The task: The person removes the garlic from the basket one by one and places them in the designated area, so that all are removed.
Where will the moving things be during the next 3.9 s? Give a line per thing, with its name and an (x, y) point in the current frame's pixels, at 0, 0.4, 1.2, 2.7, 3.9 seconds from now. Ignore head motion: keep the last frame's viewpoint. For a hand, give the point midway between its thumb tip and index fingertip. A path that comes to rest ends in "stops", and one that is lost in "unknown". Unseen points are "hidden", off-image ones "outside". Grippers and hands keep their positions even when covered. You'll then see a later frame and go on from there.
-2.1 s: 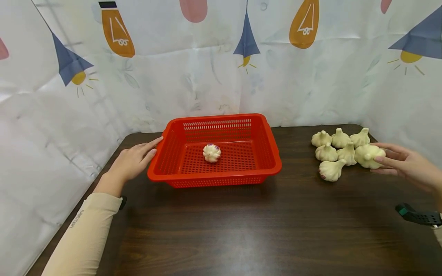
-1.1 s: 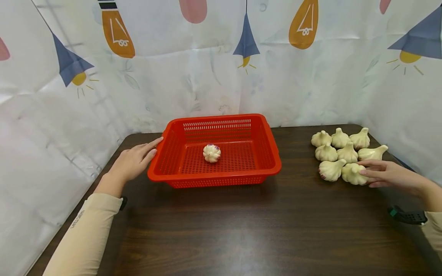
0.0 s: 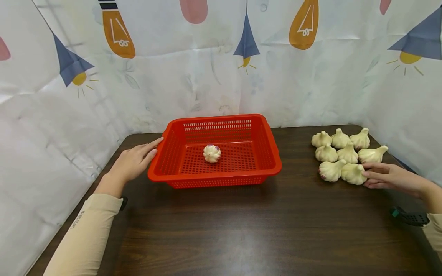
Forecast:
right hand: (360, 170) (363, 170) (360, 150) (231, 123) (202, 150)

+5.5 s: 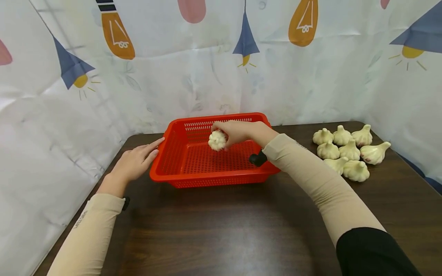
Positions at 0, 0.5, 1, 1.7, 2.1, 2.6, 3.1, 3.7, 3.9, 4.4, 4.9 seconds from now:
garlic bulb with purple marks: (218, 140) (222, 137) (235, 131) (261, 130) (280, 130) (310, 131) (338, 126) (371, 135) (380, 139) (391, 153) (387, 168)
right hand: (211, 142) (216, 138) (229, 133) (256, 131) (274, 132) (303, 132) (336, 127) (366, 134) (376, 139) (384, 154) (381, 170)

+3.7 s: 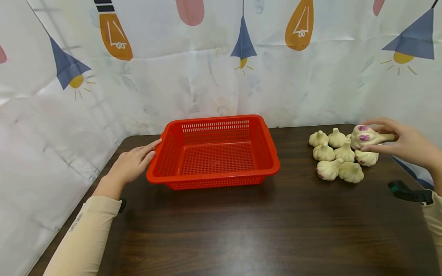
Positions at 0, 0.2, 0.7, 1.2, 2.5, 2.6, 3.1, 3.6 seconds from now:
garlic bulb with purple marks: (365, 137) (374, 141) (384, 154) (381, 169) (375, 172) stops
right hand: (360, 136) (370, 140) (378, 155) (375, 171) (373, 173) (373, 173) (379, 171) (382, 164)

